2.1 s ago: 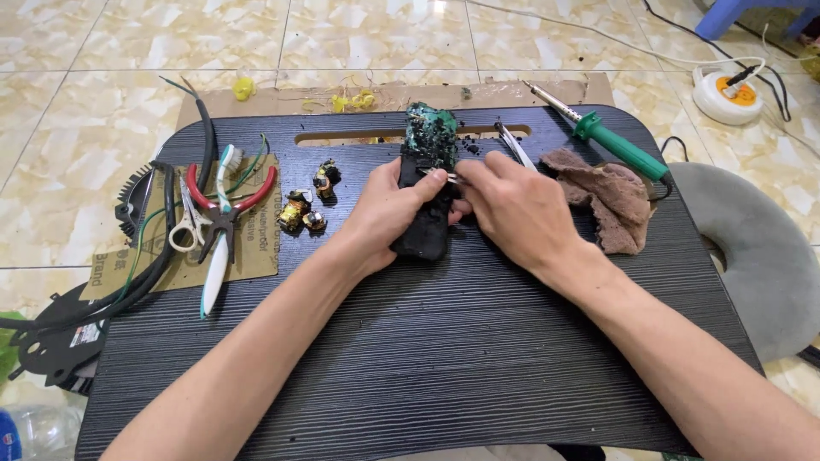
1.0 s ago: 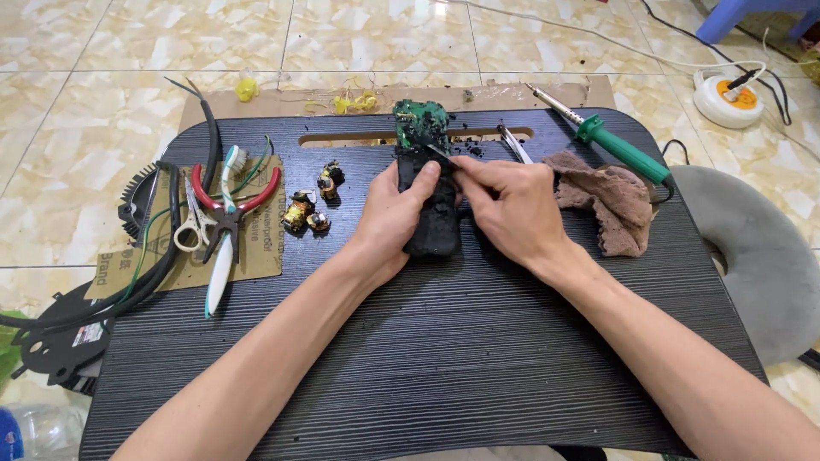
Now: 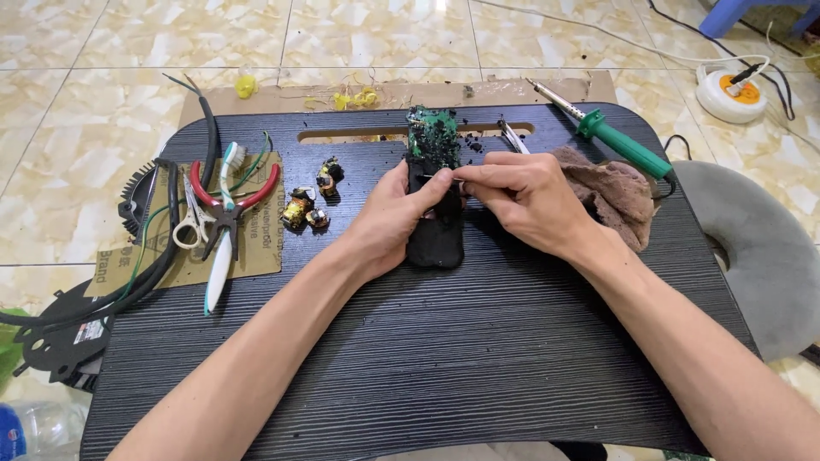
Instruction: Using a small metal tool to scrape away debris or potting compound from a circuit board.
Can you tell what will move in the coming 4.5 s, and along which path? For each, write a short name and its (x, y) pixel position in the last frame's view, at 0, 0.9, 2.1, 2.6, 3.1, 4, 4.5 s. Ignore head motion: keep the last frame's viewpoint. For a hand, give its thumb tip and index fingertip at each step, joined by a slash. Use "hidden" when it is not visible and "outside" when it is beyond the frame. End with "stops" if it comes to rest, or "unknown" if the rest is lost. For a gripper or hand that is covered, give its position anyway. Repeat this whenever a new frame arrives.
green circuit board with black potting compound: (434, 186) (436, 182) (429, 174) stops
left hand: (447, 172)/(448, 165) (441, 166)/(450, 174) (448, 169)/(434, 158) (452, 161)/(444, 164) (433, 158)/(425, 170) (449, 165)/(431, 159) (451, 169)/(429, 164)

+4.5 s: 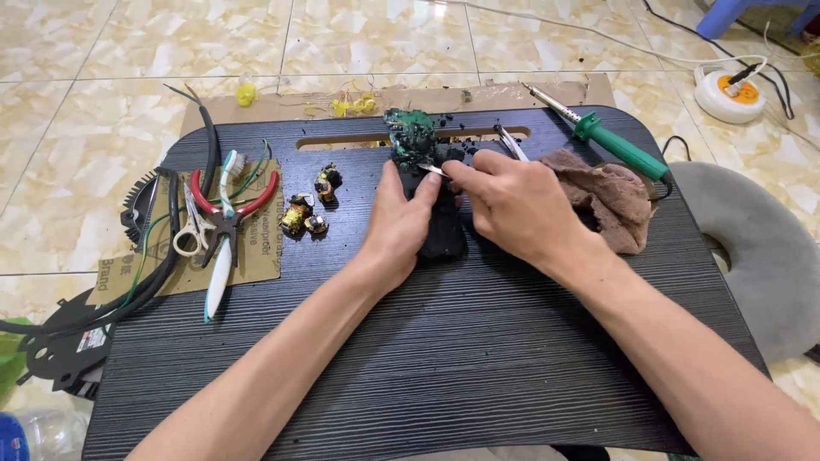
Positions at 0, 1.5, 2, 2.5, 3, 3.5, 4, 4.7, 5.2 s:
green circuit board with black potting compound: (424, 182) (381, 171) (395, 175) (406, 174) (408, 169) (413, 167) (416, 166) stops
small metal scraper blade: (437, 170) (440, 125) (429, 88) (462, 103) (447, 162) (449, 166) stops
left hand: (449, 172)/(428, 168) (394, 172)/(379, 157) (411, 174)/(398, 155) (424, 182)/(411, 153) (428, 170)/(414, 151) (386, 148)/(434, 152) (391, 144)/(442, 160) (399, 150)/(440, 166) (436, 169)/(438, 171)
right hand: (473, 180)/(443, 168) (450, 139)/(437, 144) (435, 106)/(421, 104) (474, 127)/(458, 114) (458, 164)/(466, 178) (466, 164)/(488, 198) (459, 168)/(482, 204) (463, 169)/(481, 208) (467, 160)/(492, 200)

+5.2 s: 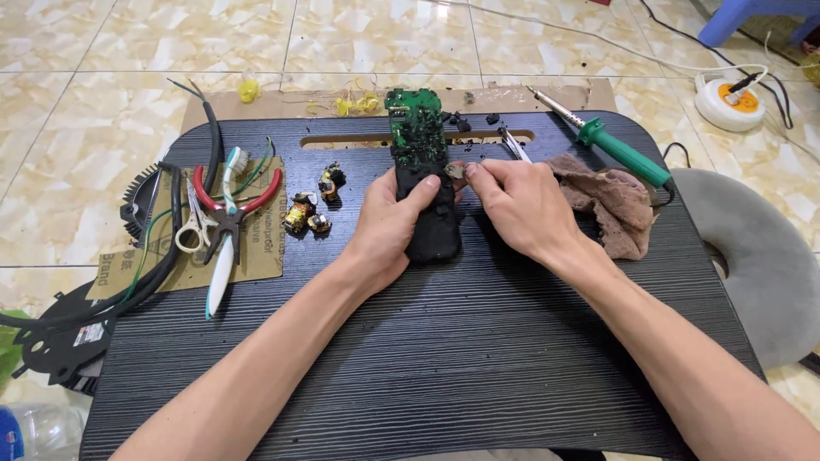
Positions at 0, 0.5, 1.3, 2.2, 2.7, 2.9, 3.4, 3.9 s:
small metal scraper blade: (457, 170) (460, 180) (452, 174) (446, 169) (450, 175) (440, 179) (439, 187) (439, 180)
left hand: (439, 172)/(441, 174) (452, 189)/(454, 179) (448, 183)/(449, 178) (437, 181)/(432, 169) (441, 190)/(439, 171) (436, 189)/(434, 172) (450, 186)/(444, 170) (449, 181)/(453, 167)
right hand: (470, 163)/(495, 204) (468, 172)/(478, 204) (452, 167)/(487, 202) (453, 171)/(478, 192) (458, 171)/(478, 183) (449, 181)/(464, 190) (456, 183)/(461, 196) (456, 185)/(454, 198)

